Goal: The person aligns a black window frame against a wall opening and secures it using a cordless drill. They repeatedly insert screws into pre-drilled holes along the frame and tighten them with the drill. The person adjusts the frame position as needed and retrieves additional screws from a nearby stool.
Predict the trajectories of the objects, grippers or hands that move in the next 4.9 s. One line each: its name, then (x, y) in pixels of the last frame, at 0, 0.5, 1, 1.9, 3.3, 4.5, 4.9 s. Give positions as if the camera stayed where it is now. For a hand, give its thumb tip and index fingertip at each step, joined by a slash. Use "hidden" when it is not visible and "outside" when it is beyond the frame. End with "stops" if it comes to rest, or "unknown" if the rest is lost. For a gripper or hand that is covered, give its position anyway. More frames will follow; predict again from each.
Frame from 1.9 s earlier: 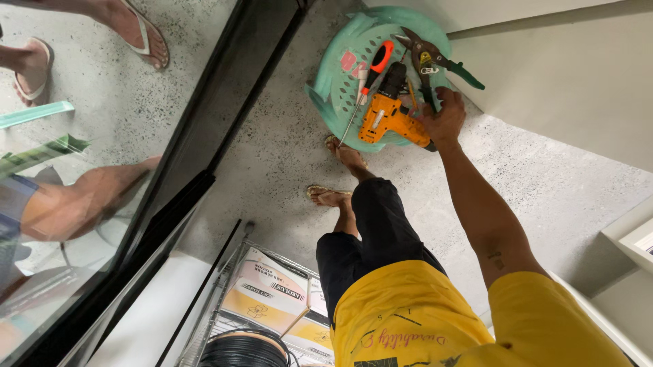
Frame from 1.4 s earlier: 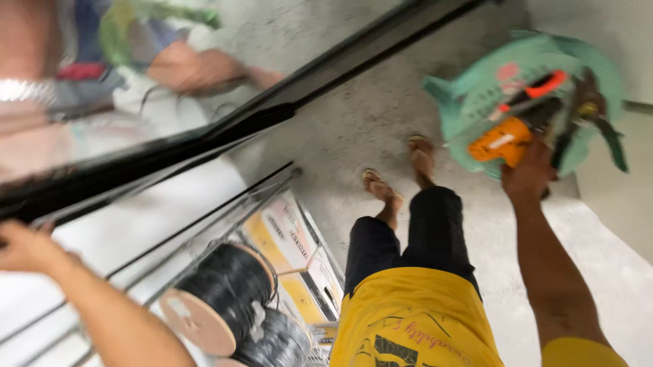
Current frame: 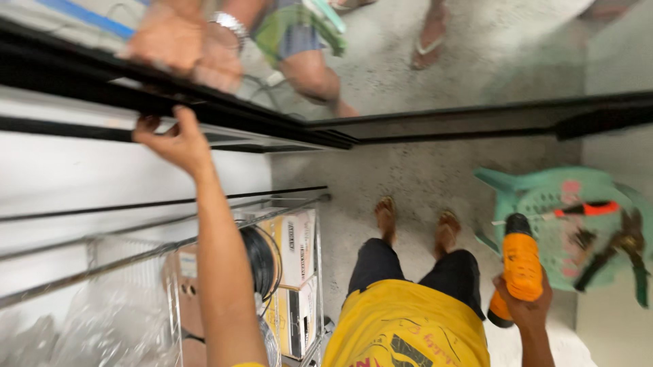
orange cordless drill: (519, 267) (501, 289) (460, 288) (467, 293) (618, 329) outside outside
long black frame strip: (143, 136) (381, 273) stops
left hand: (177, 104)/(142, 110) (199, 165)/(192, 168) (408, 206)/(416, 217) (419, 224)/(422, 231) (399, 353)/(394, 345) (495, 276)/(493, 265) (547, 261)/(551, 230)
right hand: (493, 277)/(514, 263) (481, 296)/(489, 280) (436, 295)/(452, 271) (438, 297)/(444, 281) (606, 323)/(588, 312) outside outside

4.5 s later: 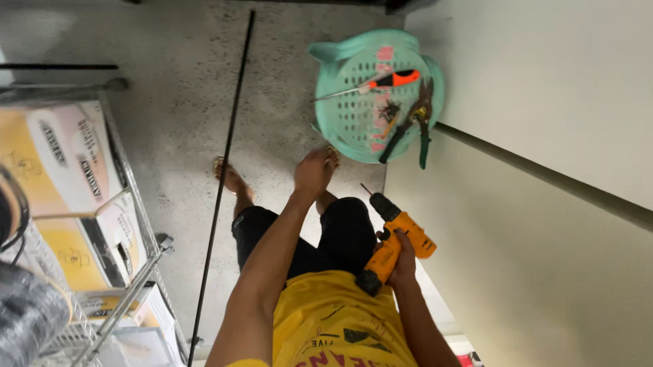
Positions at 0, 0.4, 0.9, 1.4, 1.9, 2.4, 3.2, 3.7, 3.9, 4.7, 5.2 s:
orange cordless drill: (400, 239) (396, 271) (395, 272) (398, 270) (395, 269) (395, 268) (396, 193) (276, 146) (237, 131) (218, 117) (265, 223)
small dark screw: hidden hidden hidden hidden hidden hidden (268, 144) (100, 117) (28, 121) (93, 185) hidden
left hand: (332, 158)/(331, 147) (376, 137)/(382, 104) (373, 94)/(373, 88) (373, 98)/(370, 90) (368, 119)/(368, 102) (373, 117)/(374, 111) (262, 153)/(263, 142) (76, 126)/(72, 113) outside (116, 218)/(89, 201) (205, 326)/(224, 318)
right hand: (399, 225)/(388, 225) (403, 264)/(389, 258) (398, 267)/(384, 259) (402, 266)/(389, 258) (399, 265)/(385, 256) (399, 266)/(383, 259) (403, 205)/(379, 186) (271, 185)/(254, 140) (229, 170)/(211, 126) (235, 140)/(220, 132) (256, 209)/(237, 205)

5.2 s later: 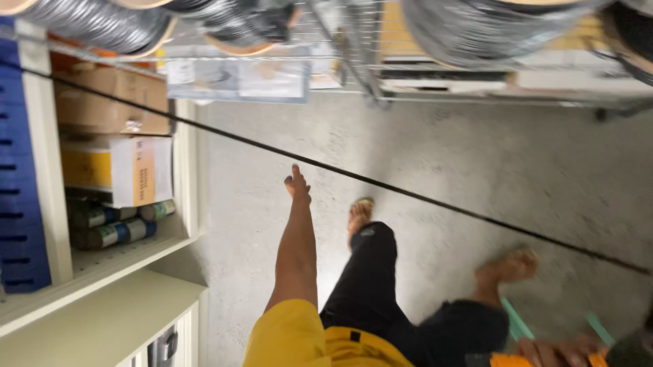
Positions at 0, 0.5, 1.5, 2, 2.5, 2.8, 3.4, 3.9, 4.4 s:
orange cordless drill: (541, 360) outside outside outside outside outside outside outside outside
long black frame strip: (301, 159) (312, 156) outside outside outside outside outside outside outside
left hand: (295, 154)/(291, 168) (283, 144)/(287, 144) unknown
right hand: outside/(574, 334) (522, 298)/(516, 265) outside outside outside outside outside outside outside

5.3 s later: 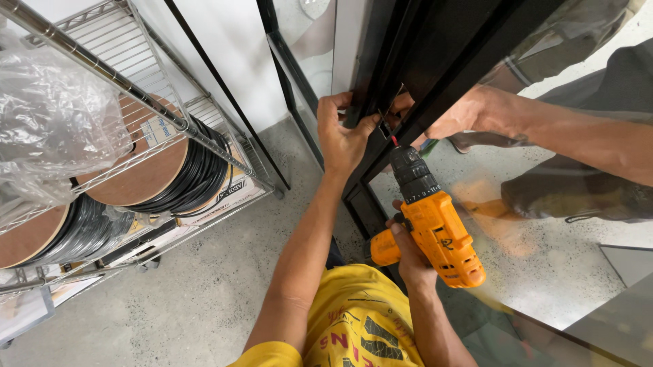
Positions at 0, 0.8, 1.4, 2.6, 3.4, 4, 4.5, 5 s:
orange cordless drill: (432, 224) (441, 229) (444, 230) (448, 222) (447, 221) (437, 205) (449, 238) (460, 281)
long black frame strip: (362, 102) (368, 103) (373, 103) (379, 95) (379, 94) (378, 91) (376, 96) (374, 105)
small dark screw: (385, 124) (390, 124) (395, 124) (399, 120) (400, 119) (397, 130) (394, 139) (408, 190)
left hand: (379, 114)/(352, 98) (383, 117)/(358, 101) (386, 114)/(361, 96) (391, 105)/(367, 87) (390, 105)/(366, 86) (387, 110)/(365, 91) (386, 109)/(363, 90) (388, 110)/(359, 82)
right hand: (395, 227)/(412, 204) (399, 237)/(412, 215) (402, 236)/(415, 214) (409, 229)/(420, 204) (408, 226)/(418, 205) (398, 211)/(405, 197) (405, 240)/(415, 217) (420, 286)/(432, 263)

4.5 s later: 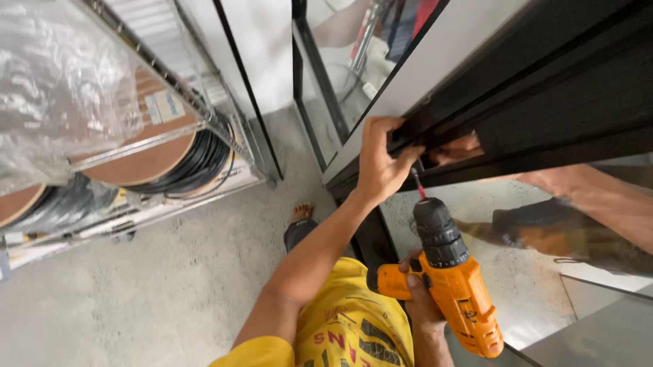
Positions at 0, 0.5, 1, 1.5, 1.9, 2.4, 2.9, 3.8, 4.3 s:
orange cordless drill: (452, 283) (454, 325) (447, 265) (444, 256) (438, 260) (436, 262) (439, 262) (444, 266) (448, 274)
long black frame strip: (410, 131) (404, 138) (403, 139) (402, 142) (402, 144) (402, 144) (402, 143) (405, 143) (409, 148)
small dark screw: (413, 171) (416, 223) (422, 160) (418, 151) (420, 155) (420, 155) (419, 157) (422, 158) hidden
left hand: (417, 145)/(399, 122) (417, 145)/(395, 113) (410, 145)/(394, 123) (411, 151)/(393, 126) (411, 154)/(394, 128) (410, 154)/(392, 127) (410, 154)/(393, 130) (409, 156)/(394, 131) (412, 160)/(397, 134)
right hand: (407, 276)/(421, 255) (412, 322)/(428, 301) (405, 263)/(429, 246) (403, 256)/(427, 235) (401, 255)/(417, 236) (400, 256)/(412, 237) (403, 258)/(419, 237) (407, 257)/(418, 244) (408, 261)/(413, 253)

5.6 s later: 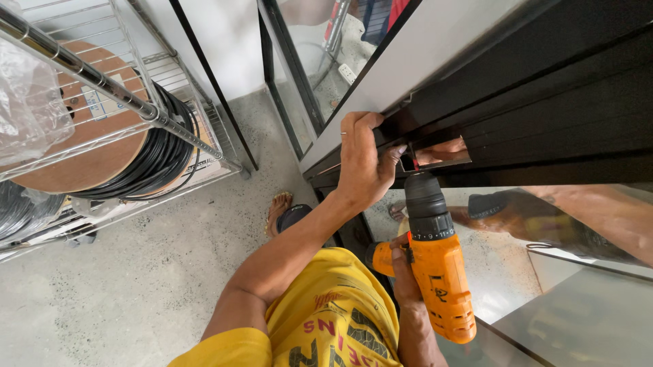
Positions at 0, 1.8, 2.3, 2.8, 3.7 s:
orange cordless drill: (436, 261) outside outside outside outside
long black frame strip: (396, 133) (371, 136) (359, 113) (362, 115) (314, 180)
left hand: (397, 146)/(382, 118) (389, 141)/(407, 118) (386, 125)/(380, 89) (386, 129)/(388, 93) outside
right hand: (396, 250)/(403, 240) outside outside outside outside

